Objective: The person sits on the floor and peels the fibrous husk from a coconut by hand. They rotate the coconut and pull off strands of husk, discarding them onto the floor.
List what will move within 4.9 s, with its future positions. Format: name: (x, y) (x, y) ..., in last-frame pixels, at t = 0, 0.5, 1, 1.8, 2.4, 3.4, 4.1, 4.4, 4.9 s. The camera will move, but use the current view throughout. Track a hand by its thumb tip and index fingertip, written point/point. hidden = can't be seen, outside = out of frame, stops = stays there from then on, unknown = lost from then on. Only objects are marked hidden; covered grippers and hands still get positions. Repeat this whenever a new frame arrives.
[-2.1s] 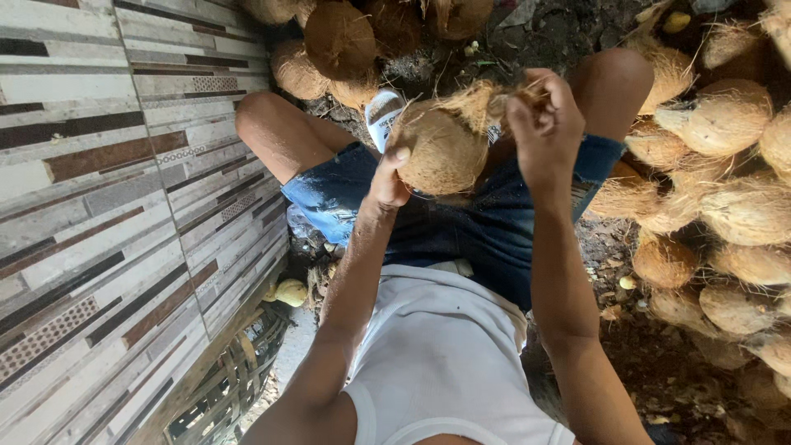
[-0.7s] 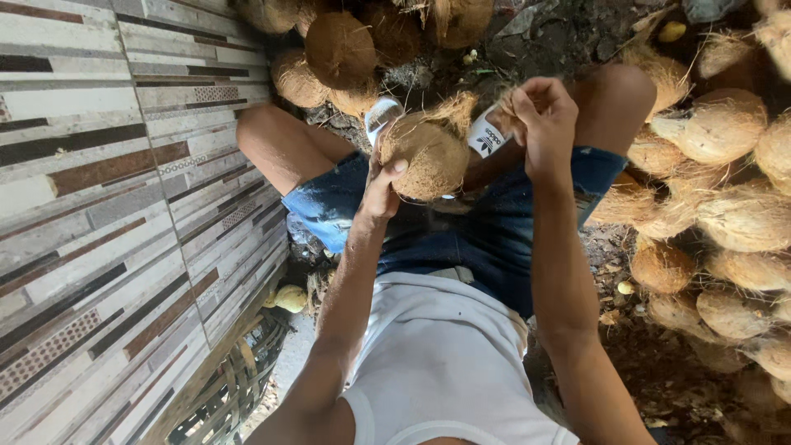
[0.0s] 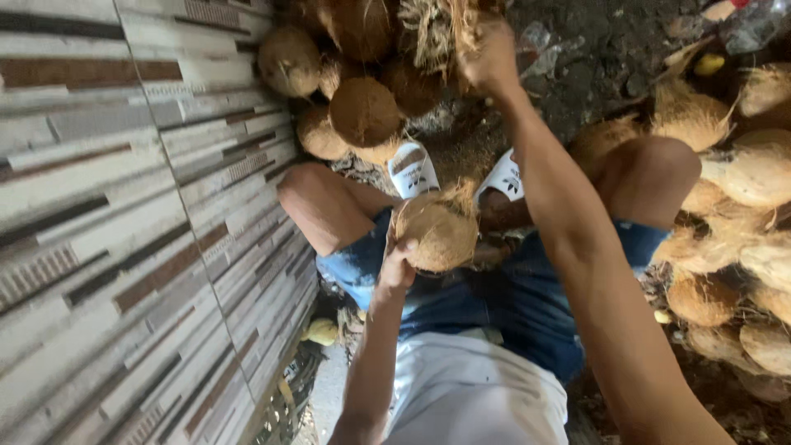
brown coconut with husk tuft: (436, 231) (440, 251) (424, 231) (439, 184) (436, 190) (431, 190) stops
clump of husk fibers: (467, 31) (443, 40) (443, 40) hidden hidden hidden hidden hidden hidden
small bunch of husk strands: hidden hidden hidden hidden hidden hidden (474, 154) (480, 144) (529, 142)
left hand: (413, 249)/(408, 209) (422, 271)/(412, 228) (400, 249)/(398, 213) (414, 190)/(397, 145) (400, 192)/(412, 159) (387, 186)/(411, 166) (382, 187)/(412, 169) (378, 186)/(410, 169) (384, 195)/(407, 166)
right hand: (462, 55)/(457, 52) (434, 122)/(438, 50) (476, 55)/outside (478, 161)/(494, 148) (483, 163)/(494, 130) (510, 155)/(494, 152) (494, 131)/(487, 160) (497, 127)/(486, 135) (558, 112)/(550, 121)

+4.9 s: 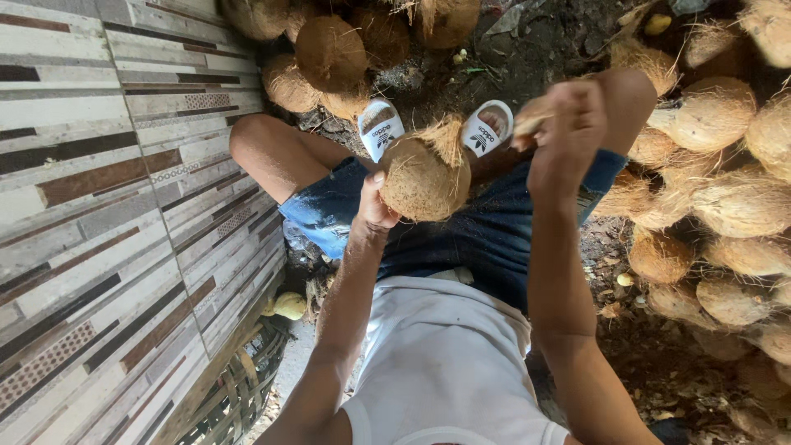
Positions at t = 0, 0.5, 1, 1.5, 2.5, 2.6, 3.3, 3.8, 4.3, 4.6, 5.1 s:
brown coconut with husk tuft: (424, 177) (422, 166) (426, 164) (429, 168) (428, 159) (430, 160) (433, 160) (429, 161) stops
small bunch of husk strands: (530, 125) hidden hidden hidden hidden hidden hidden hidden (490, 114) hidden hidden
left hand: (383, 182)/(405, 154) (390, 166)/(403, 137) (398, 174)/(387, 138) (399, 172)/(400, 137) (407, 169)/(381, 123) (414, 172)/(391, 118) (405, 166)/(400, 131) (402, 166)/(390, 135) (396, 165)/(389, 127) stops
right hand: (560, 93)/(552, 103) (471, 139)/(474, 128) (464, 134)/(468, 132) (472, 138)/(477, 134) (466, 132)/(476, 120) (464, 136)/(487, 121) (491, 116)/(490, 131) (475, 130)/(486, 134) (479, 132)/(486, 131) (468, 144)/(486, 149) (462, 147)/(482, 141)

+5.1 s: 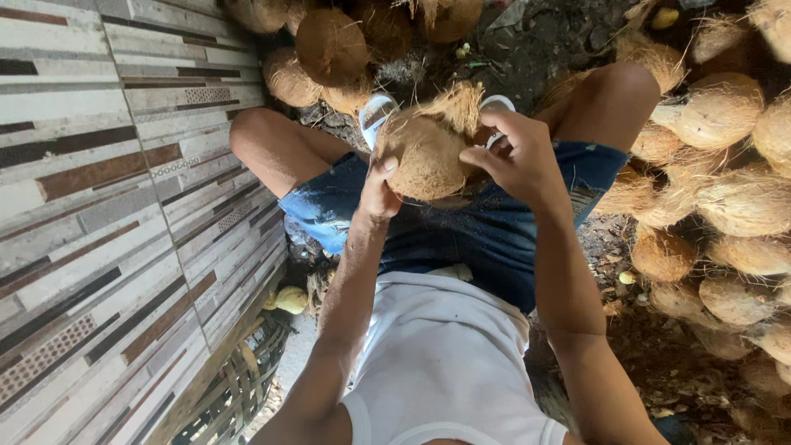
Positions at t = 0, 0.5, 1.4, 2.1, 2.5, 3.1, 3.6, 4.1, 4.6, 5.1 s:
small bunch of husk strands: hidden hidden (514, 142) (484, 106) (488, 94) (472, 106) (484, 116) (472, 109) (480, 107) hidden
left hand: (399, 158)/(386, 121) (396, 169)/(380, 130) (390, 167)/(402, 122) (394, 170)/(390, 133) (392, 169)/(381, 130) (399, 170)/(387, 129) (395, 164)/(389, 134) (388, 166)/(390, 132) (386, 158)/(408, 138) (402, 161)/(407, 133)
right hand: (462, 145)/(482, 138) (461, 153)/(490, 159) (517, 161)/(505, 168) (483, 128)/(490, 116) (487, 109)/(491, 99) (479, 116)/(485, 112) (493, 113)/(492, 120) (473, 115)/(476, 116) (473, 123)/(478, 119) (493, 114)/(484, 110)

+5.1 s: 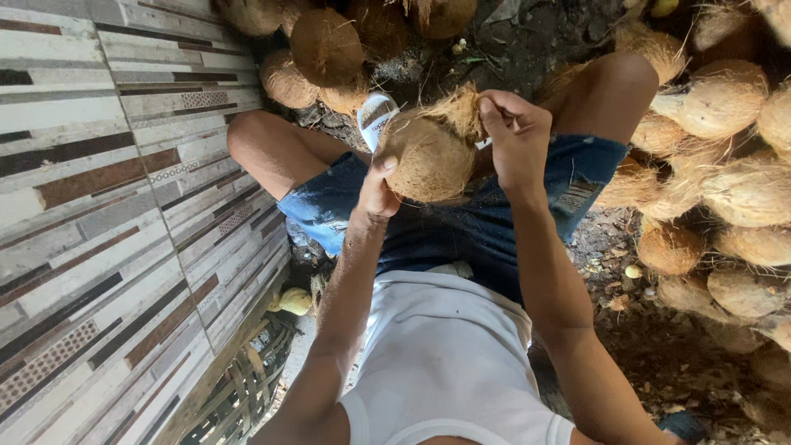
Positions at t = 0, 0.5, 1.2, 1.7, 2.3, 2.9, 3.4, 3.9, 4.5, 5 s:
small bunch of husk strands: hidden hidden (491, 81) (480, 96) (492, 107) (490, 114) (476, 105) (482, 113) (495, 121) (492, 103)
left hand: (397, 159)/(402, 131) (394, 160)/(405, 130) (392, 170)/(403, 136) (394, 172)/(392, 131) (397, 172)/(388, 132) (396, 169)/(388, 131) (398, 167)/(385, 130) (397, 161)/(398, 129) (391, 161)/(413, 142) (404, 164)/(388, 128)
right hand: (486, 108)/(476, 105) (476, 119)/(476, 116) (487, 94)/(485, 95) (463, 111)/(467, 106) (462, 114)/(471, 122) (472, 126)/(473, 123) (488, 120)/(484, 111) (467, 119)/(478, 134) (500, 122)/(494, 129) (493, 113)/(486, 128)

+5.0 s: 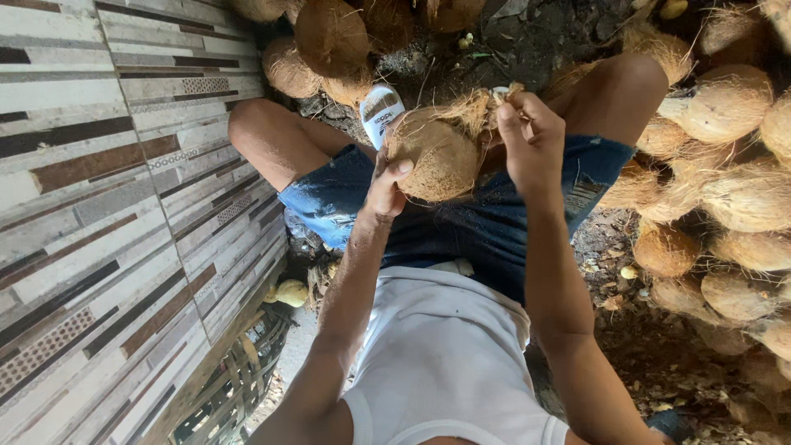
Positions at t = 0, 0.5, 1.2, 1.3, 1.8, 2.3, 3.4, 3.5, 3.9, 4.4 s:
small bunch of husk strands: (504, 99) (504, 111) (510, 114) (508, 112) (511, 114) (509, 115) (510, 102) (513, 116) (489, 104) (503, 101)
left hand: (410, 158)/(394, 120) (413, 170)/(399, 117) (414, 173)/(396, 115) (411, 176)/(401, 119) (420, 176)/(399, 111) (410, 176)/(394, 121) (413, 172)/(400, 118) (415, 175)/(402, 118) (414, 152)/(400, 125) (418, 166)/(420, 128)
right hand: (505, 110)/(496, 124) (487, 107)/(487, 117) (491, 111)/(490, 114) (490, 113)/(489, 119) (491, 113)/(488, 112) (494, 116)/(487, 109) (508, 111)/(500, 120) (488, 115)/(495, 112) (488, 102)/(486, 108) (508, 110)/(505, 105)

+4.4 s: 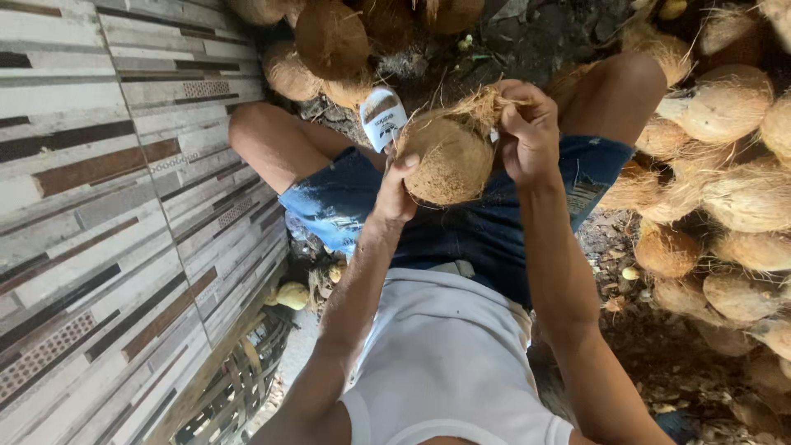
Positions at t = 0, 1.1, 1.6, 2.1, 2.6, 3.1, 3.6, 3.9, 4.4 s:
brown coconut with husk tuft: (445, 158) (437, 150) (425, 147) (425, 150) (435, 157) (429, 149) (428, 149) (426, 148) (431, 159)
small bunch of husk strands: (502, 103) (485, 115) (500, 117) (495, 103) (496, 103) (491, 115) (488, 117) (489, 128) (499, 127)
left hand: (417, 168)/(419, 130) (420, 147)/(401, 117) (406, 153)/(385, 119) (421, 173)/(385, 114) (405, 162)/(401, 131) (418, 168)/(397, 118) (419, 169)/(395, 117) (417, 170)/(394, 118) (413, 184)/(402, 122)
right hand: (507, 112)/(504, 107) (484, 106)/(482, 118) (486, 116)/(485, 106) (480, 105)/(483, 121) (503, 106)/(502, 120) (476, 116)/(478, 119) (495, 107)/(493, 108) (463, 120)/(478, 136) (494, 130)/(493, 143)

